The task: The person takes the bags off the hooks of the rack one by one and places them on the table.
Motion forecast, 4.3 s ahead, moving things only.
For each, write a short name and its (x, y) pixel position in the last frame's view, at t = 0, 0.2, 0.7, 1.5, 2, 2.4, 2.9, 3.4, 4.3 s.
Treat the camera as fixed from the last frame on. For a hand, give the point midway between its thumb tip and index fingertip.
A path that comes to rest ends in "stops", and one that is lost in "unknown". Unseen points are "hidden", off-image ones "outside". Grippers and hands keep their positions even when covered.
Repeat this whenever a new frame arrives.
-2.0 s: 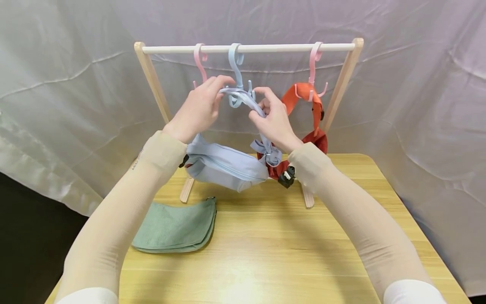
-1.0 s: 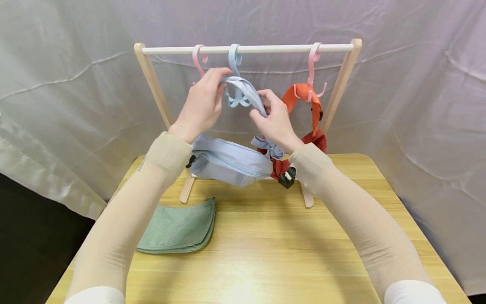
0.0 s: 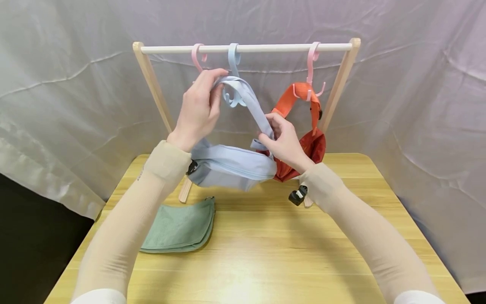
light blue waist bag: (231, 165) (230, 169) (230, 174) (232, 180) (234, 185) (236, 190) (235, 193) (235, 192) (240, 190)
left hand: (225, 78) (225, 82) (226, 86) (215, 91) (209, 102) (211, 115) (210, 126) (214, 140) (217, 156)
right hand: (261, 129) (263, 136) (267, 152) (271, 152) (272, 148) (275, 147) (273, 145) (274, 143) (278, 144)

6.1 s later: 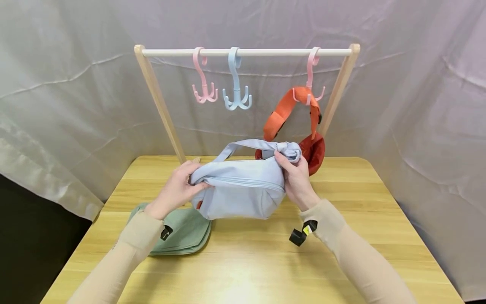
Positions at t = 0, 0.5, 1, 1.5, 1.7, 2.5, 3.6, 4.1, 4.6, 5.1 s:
light blue waist bag: (239, 187) (238, 187) (239, 186) (238, 193) (239, 192) (242, 192) (248, 191) (247, 191) (249, 194) (251, 212)
left hand: (213, 180) (210, 171) (207, 170) (208, 170) (207, 169) (210, 164) (216, 162) (219, 166) (219, 189) (225, 204)
right hand: (280, 149) (280, 151) (277, 153) (271, 160) (268, 162) (267, 175) unknown

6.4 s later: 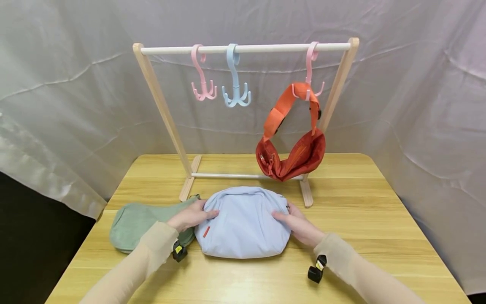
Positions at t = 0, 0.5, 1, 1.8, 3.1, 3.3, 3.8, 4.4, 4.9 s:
left hand: (220, 210) (217, 206) (213, 204) (211, 206) (210, 211) (210, 210) (212, 202) (246, 162) (279, 120)
right hand: (275, 206) (279, 206) (281, 206) (276, 205) (273, 208) (274, 207) (281, 202) (303, 168) (324, 127)

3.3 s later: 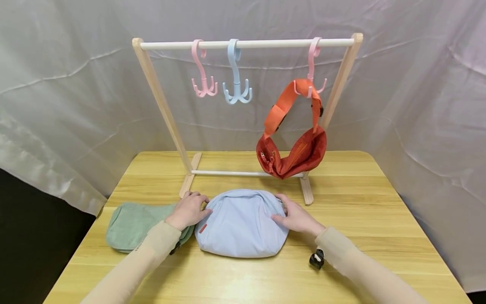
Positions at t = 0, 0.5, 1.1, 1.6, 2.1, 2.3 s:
left hand: (211, 207) (212, 199) (247, 159) (280, 117) (293, 93) (295, 91)
right hand: (274, 205) (282, 199) (304, 166) (325, 124) (317, 96) (315, 92)

